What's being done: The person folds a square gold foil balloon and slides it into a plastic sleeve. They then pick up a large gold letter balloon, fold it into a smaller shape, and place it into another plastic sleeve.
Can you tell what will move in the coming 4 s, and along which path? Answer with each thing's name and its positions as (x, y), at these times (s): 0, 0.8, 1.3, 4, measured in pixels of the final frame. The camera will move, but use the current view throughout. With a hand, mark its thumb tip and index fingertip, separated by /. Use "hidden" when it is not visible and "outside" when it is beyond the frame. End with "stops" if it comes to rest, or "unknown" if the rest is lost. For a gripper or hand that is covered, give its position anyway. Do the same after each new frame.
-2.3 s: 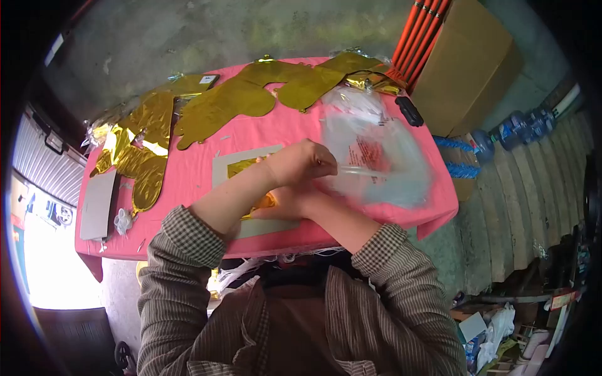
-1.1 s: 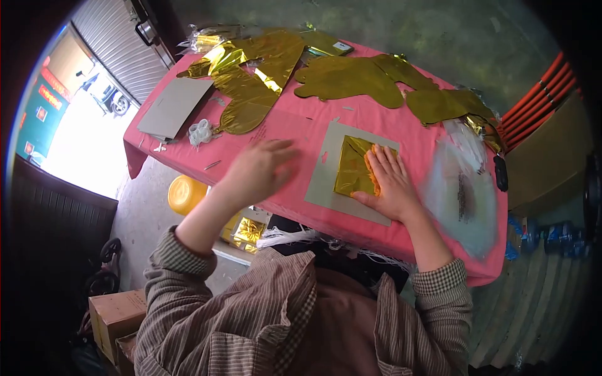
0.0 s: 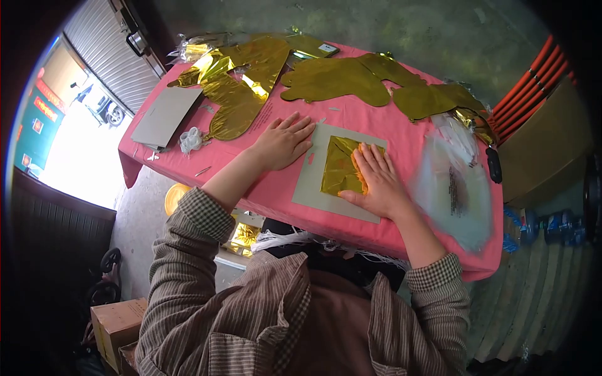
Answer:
clear plastic sleeve with printed warning: (271, 141) (264, 153) (269, 155) (272, 149)
left hand: (308, 145)/(311, 123) (307, 191)/(304, 152) (316, 195)/(312, 150) (308, 147)/(301, 140)

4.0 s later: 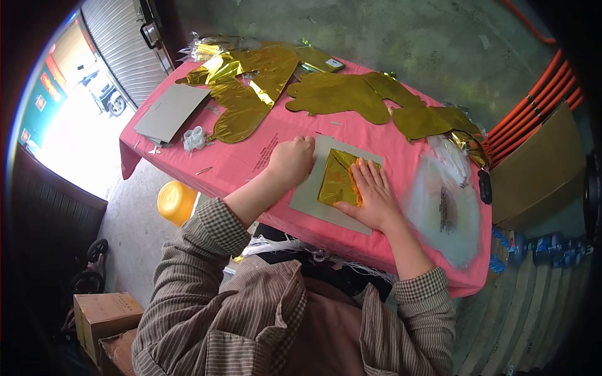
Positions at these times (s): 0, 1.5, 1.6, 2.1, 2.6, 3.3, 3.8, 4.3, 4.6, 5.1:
folded square gold foil balloon: (347, 180) (347, 180) (347, 180) (347, 183) (349, 184) (348, 186) (350, 188) (349, 187) (334, 189) (324, 199)
grey backing card: (337, 183) (337, 183) (337, 183) (337, 183) (337, 183) (337, 183) (337, 183) (343, 184) (330, 185) (323, 195)
clear plastic sleeve with printed warning: (274, 156) (292, 163) (294, 162) (294, 161) (295, 161) (302, 168) (305, 168) (309, 169) (308, 171) (305, 177)
left hand: (309, 158)/(302, 150) (327, 188)/(321, 179) (328, 190)/(328, 178) (325, 192)/(339, 176) (326, 192)/(340, 173) (345, 202)/(339, 166) unknown

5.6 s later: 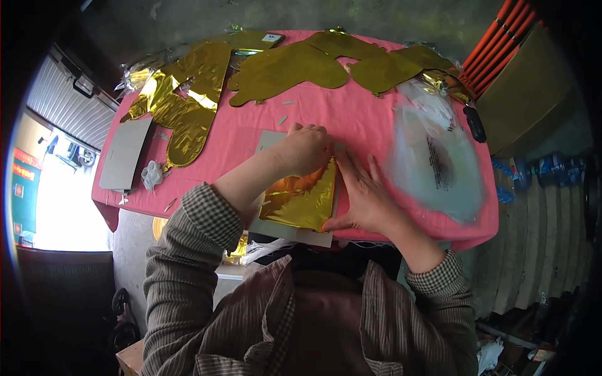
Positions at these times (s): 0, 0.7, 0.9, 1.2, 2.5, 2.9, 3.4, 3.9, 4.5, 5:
left hand: (326, 156)/(326, 152) (326, 156)/(319, 145) (320, 142)/(314, 132) (307, 155)/(306, 141) (311, 237)/(316, 223) (312, 235)/(316, 226) (313, 237)/(316, 228) (307, 239)/(314, 229) (299, 254)/(309, 232) (289, 243)/(300, 225)

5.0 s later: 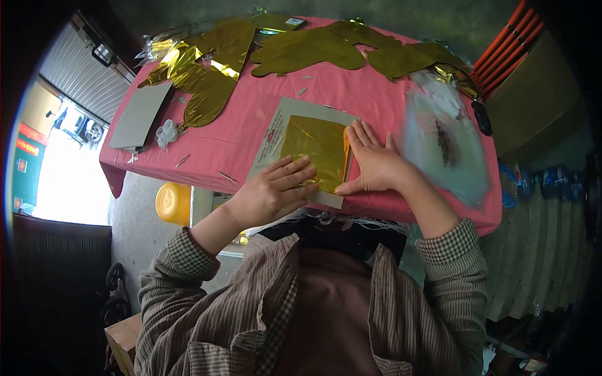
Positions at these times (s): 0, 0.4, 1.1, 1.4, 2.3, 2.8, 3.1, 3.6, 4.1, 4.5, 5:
folded square gold foil balloon: (313, 152) (315, 152) (312, 149) (301, 147) (301, 144) (305, 145) (306, 147) (303, 144) stops
grey backing card: (305, 152) (304, 152) (302, 149) (292, 146) stops
clear plastic sleeve with printed warning: (284, 142) (282, 142) (287, 143) (289, 144) (293, 143) (298, 143) (299, 142) (297, 142) stops
thin white straw: hidden hidden hidden hidden hidden hidden hidden hidden (401, 128) (366, 127) (336, 129)
left hand: (301, 202)/(314, 184) (315, 189)/(321, 154) unknown

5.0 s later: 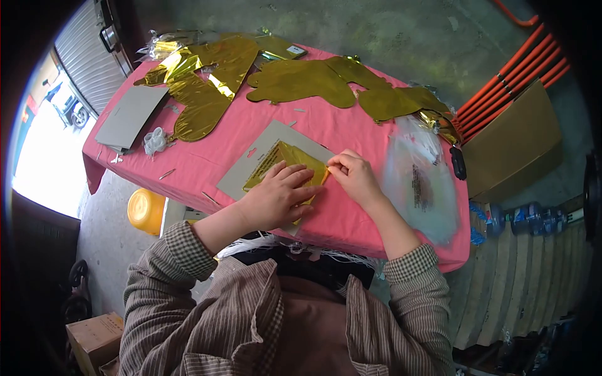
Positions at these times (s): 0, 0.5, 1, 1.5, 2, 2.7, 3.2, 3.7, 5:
folded square gold foil balloon: (287, 175) (286, 175) (286, 175) (282, 171) (288, 166) (285, 168) (279, 156) (280, 156) (274, 157)
grey backing card: (278, 173) (278, 174) (277, 174) (274, 169) (284, 161) (280, 161) (276, 152) (277, 152) (271, 153)
clear plastic sleeve with printed warning: (279, 173) (280, 174) (279, 174) (275, 169) (285, 162) (281, 163) (276, 154) (278, 153) (271, 154)
thin white straw: (320, 165) (319, 168) (306, 163) (293, 158) (278, 152) (276, 152) (270, 146) (270, 147) (265, 147)
left hand: (308, 209)/(322, 187) (308, 210)/(322, 187) (309, 210)/(320, 179) (303, 211)/(322, 184) (283, 201)/(296, 183) (298, 230)/(309, 210) (297, 230)/(309, 211) (307, 231)/(315, 203) (250, 196)/(243, 177)
right hand: (333, 168)/(333, 163) (334, 169)/(333, 164) (332, 180)/(329, 168) (328, 176)/(325, 167) (328, 183)/(328, 174) (316, 190)/(315, 187) (309, 182)/(303, 173) (338, 175)/(337, 162) (315, 180)/(319, 171)

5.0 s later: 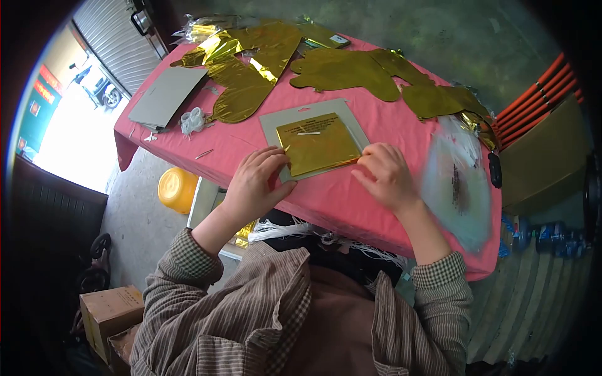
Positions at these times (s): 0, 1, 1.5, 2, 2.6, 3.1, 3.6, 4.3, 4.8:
left hand: (291, 182)/(285, 162) (287, 177)/(285, 165) (287, 177)/(285, 164) (315, 158)/(316, 145) (328, 213)/(338, 190) (324, 212)/(337, 188) (324, 177)/(332, 164) (319, 155)/(324, 143) (318, 157)/(324, 143)
right hand: (358, 172)/(362, 163) (317, 191)/(314, 171) (315, 192)/(315, 168) (317, 193)/(316, 169) (342, 169)/(347, 172) (342, 165)/(345, 169) (376, 168)/(382, 169) (317, 183)/(321, 177) (315, 184)/(315, 180)

